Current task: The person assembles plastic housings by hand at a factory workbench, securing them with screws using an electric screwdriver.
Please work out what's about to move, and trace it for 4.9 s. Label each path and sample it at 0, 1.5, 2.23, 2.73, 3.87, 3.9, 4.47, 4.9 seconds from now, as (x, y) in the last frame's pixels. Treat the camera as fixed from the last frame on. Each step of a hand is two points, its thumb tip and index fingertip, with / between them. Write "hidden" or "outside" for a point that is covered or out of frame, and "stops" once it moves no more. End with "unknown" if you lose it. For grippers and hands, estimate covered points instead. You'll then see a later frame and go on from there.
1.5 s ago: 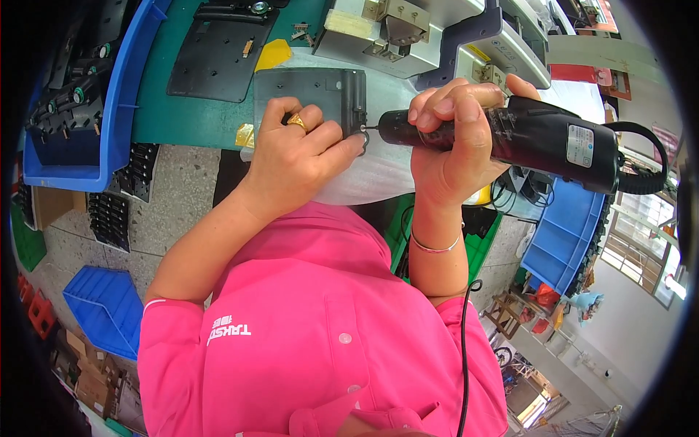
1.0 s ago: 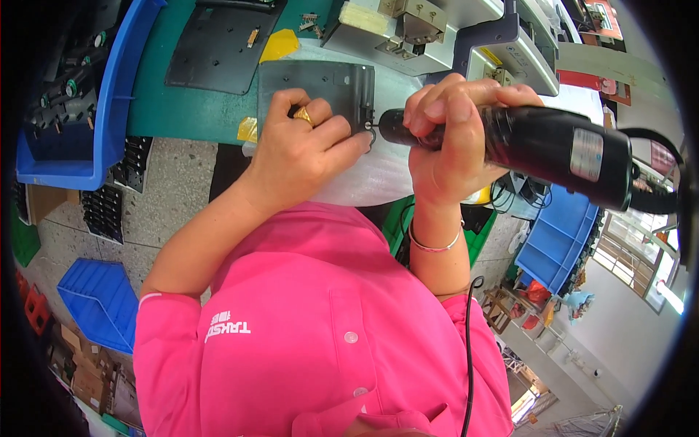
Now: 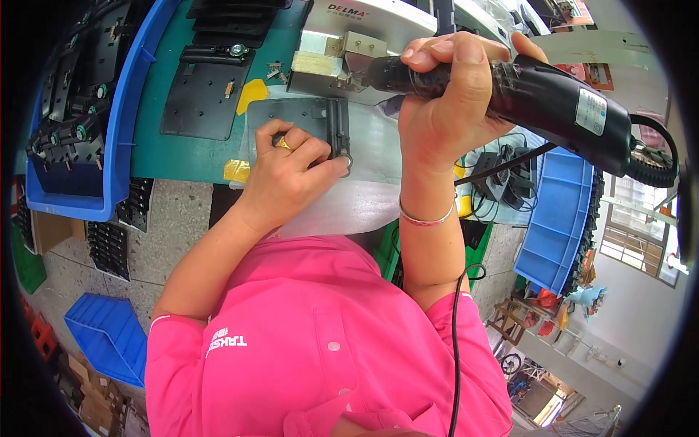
black electric screwdriver: (513, 96) (466, 178) (464, 179) (560, 182) (559, 135) (559, 134) (557, 156) (557, 141)
left hand: (332, 172)/(337, 169) (317, 167)/(340, 164) (316, 167)/(339, 163) (310, 166)/(335, 165) (308, 164)/(332, 163) (307, 164)/(332, 163) (272, 166)/(295, 157) (274, 165)/(296, 157)
right hand: (470, 40)/(526, 34) (427, 151)/(478, 117) (397, 144)/(459, 124) (561, 150)/(588, 152) (534, 105)/(567, 93) (532, 105)/(565, 92) (541, 119)/(575, 120) (538, 105)/(569, 100)

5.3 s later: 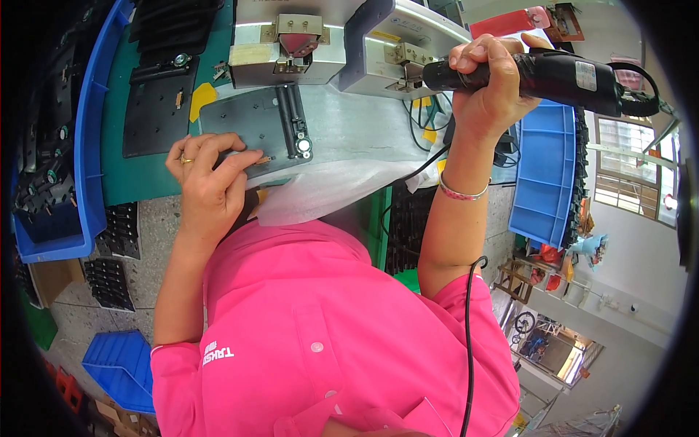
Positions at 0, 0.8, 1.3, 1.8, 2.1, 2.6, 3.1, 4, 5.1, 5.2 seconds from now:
black electric screwdriver: (524, 76) (404, 124) (371, 112) (344, 90) (378, 124) (532, 122) (530, 115) (521, 98) (327, 153) (329, 151)
left hand: (234, 170)/(254, 158) (241, 167)/(261, 165) (243, 171)/(261, 163) (261, 169)/(261, 160) (261, 174)/(259, 167) (263, 174)/(261, 165) (260, 175)/(260, 164) (262, 180)/(255, 152) (271, 180)/(263, 145) (270, 183)/(262, 143)
right hand: (495, 45)/(527, 37) (349, 107)/(402, 51) (291, 114)/(325, 57) (261, 109)/(288, 69) (311, 120)/(353, 75) (519, 82)/(555, 84) (514, 78)/(550, 77) (505, 65)/(538, 46) (260, 141)/(309, 64) (261, 143)/(321, 76)

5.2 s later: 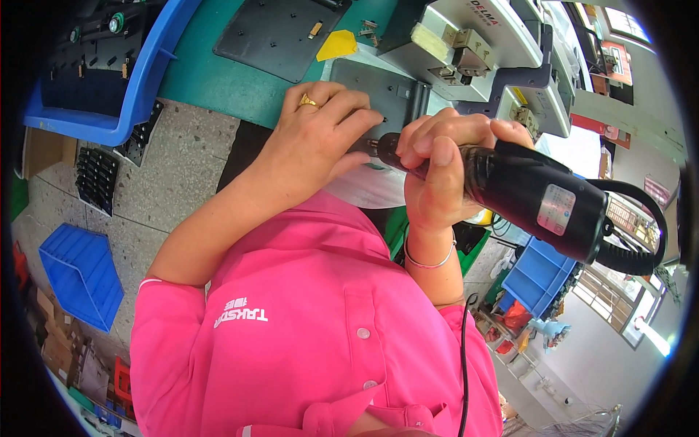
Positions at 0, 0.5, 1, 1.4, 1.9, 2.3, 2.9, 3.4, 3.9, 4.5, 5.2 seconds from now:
black electric screwdriver: (491, 181) (478, 194) (546, 235) (537, 203) (527, 217) (523, 205) (517, 189) (520, 192) (521, 203) (584, 166) (594, 100)
dark gray plastic housing plate: (375, 107) (374, 111) (346, 127) (270, 51) (289, 19) (290, 17) (278, 24) (284, 24) stops
dark gray plastic housing plate: hidden hidden outside outside outside outside outside outside outside (356, 67) (356, 125)
left hand: (356, 159)/(376, 120) (352, 146)/(383, 88) (319, 177)/(345, 111) (225, 29)/outside (347, 18)/outside (336, 20)/outside (343, 23)/outside unknown
right hand: (436, 138)/(506, 117) (420, 140)/(478, 136) (554, 221)/(575, 209) (535, 181)/(559, 171) (519, 195)/(545, 182) (513, 183)/(537, 171) (510, 167)/(529, 151) (512, 167)/(532, 152) (517, 178)/(538, 163) (592, 129)/(611, 131) (563, 51)/(598, 53)

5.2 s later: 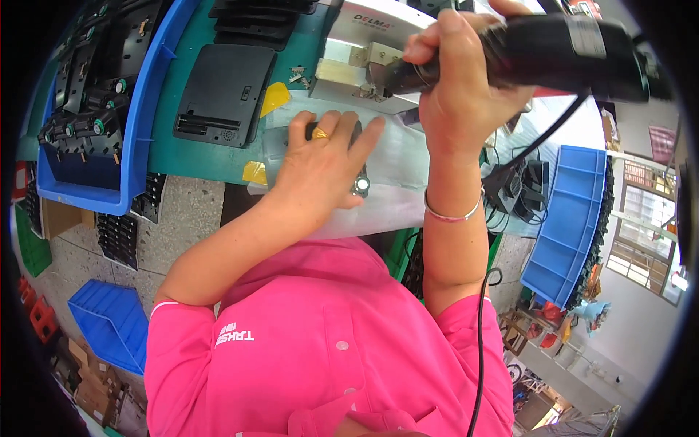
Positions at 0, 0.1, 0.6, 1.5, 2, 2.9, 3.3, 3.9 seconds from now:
black electric screwdriver: (513, 57) (515, 63) (498, 157) (474, 172) (455, 198) (515, 76) (518, 166) (487, 200)
dark gray plastic housing plate: (317, 162) (316, 153) (312, 149) (312, 149) (314, 150) (323, 141) stops
left hand: (352, 195)/(378, 126) (351, 190)/(372, 118) (345, 203)/(353, 183) (336, 194)/(353, 188) (340, 190)/(353, 190) (353, 189)/(362, 180) (339, 173)/(352, 170) (333, 181)/(366, 173)
right hand: (451, 21)/(501, 1) (504, 54)/(535, 22) (474, 127)/(507, 99) (420, 141)/(469, 108) (390, 167)/(440, 143) (461, 35)/(509, 13) (487, 131)/(533, 98) (441, 168)/(492, 143)

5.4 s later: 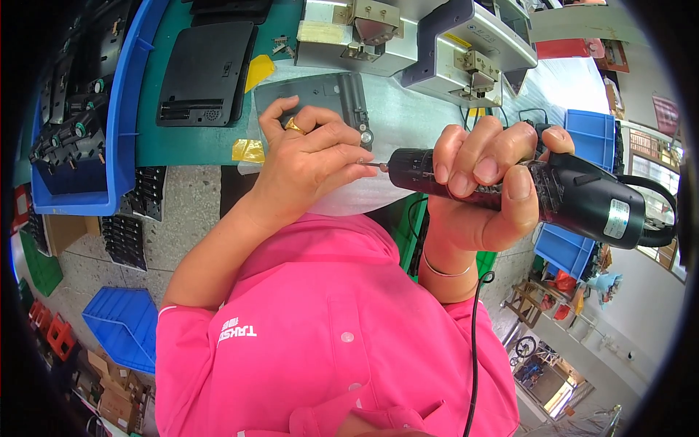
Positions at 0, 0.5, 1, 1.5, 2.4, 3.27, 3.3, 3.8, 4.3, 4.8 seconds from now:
black electric screwdriver: (524, 191) (519, 198) (502, 160) (491, 158) (592, 173) (582, 149) (582, 149) (580, 153) (580, 146) (574, 156)
left hand: (362, 175)/(363, 158) (365, 182)/(358, 166) (354, 169)/(363, 141) (352, 169)/(362, 143) (344, 169)/(358, 142) (342, 166)/(354, 141) (342, 166)/(354, 141) (351, 168)/(356, 141) (347, 168)/(355, 143) (344, 171)/(351, 144)
right hand: (521, 176)/(569, 123) (499, 186)/(554, 122) (463, 125)/(511, 97) (438, 126)/(495, 93) (597, 145)/(619, 145) (576, 112)/(603, 115) (576, 112)/(603, 115) (578, 117)/(604, 121) (571, 107)/(603, 112) (561, 114)/(603, 122)

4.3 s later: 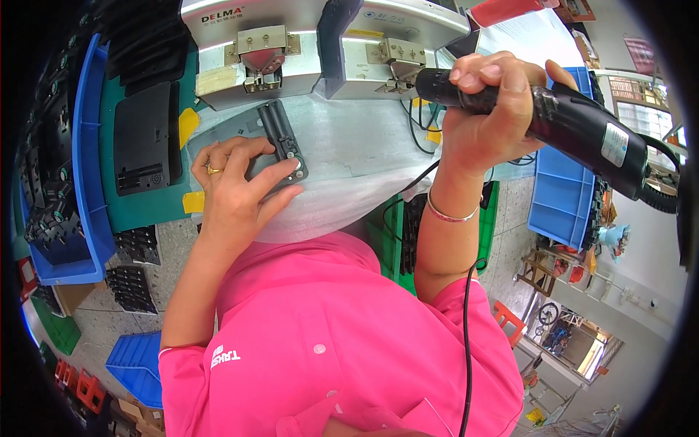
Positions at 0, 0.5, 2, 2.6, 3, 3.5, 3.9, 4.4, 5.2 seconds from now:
black electric screwdriver: (537, 114) (529, 128) (346, 165) (322, 131) (536, 151) (539, 120) (538, 116) (539, 111) (520, 109)
left hand: (291, 195)/(289, 170) (288, 198)/(286, 171) (264, 199)/(256, 185) (264, 195)/(253, 185) (270, 192)/(264, 182) unknown
right hand: (513, 68)/(560, 63) (499, 81)/(560, 76) (268, 165)/(305, 93) (237, 167)/(248, 129) (523, 105)/(574, 99) (518, 73)/(559, 69) (516, 73)/(558, 63) (515, 72)/(557, 56) (500, 71)/(536, 41)

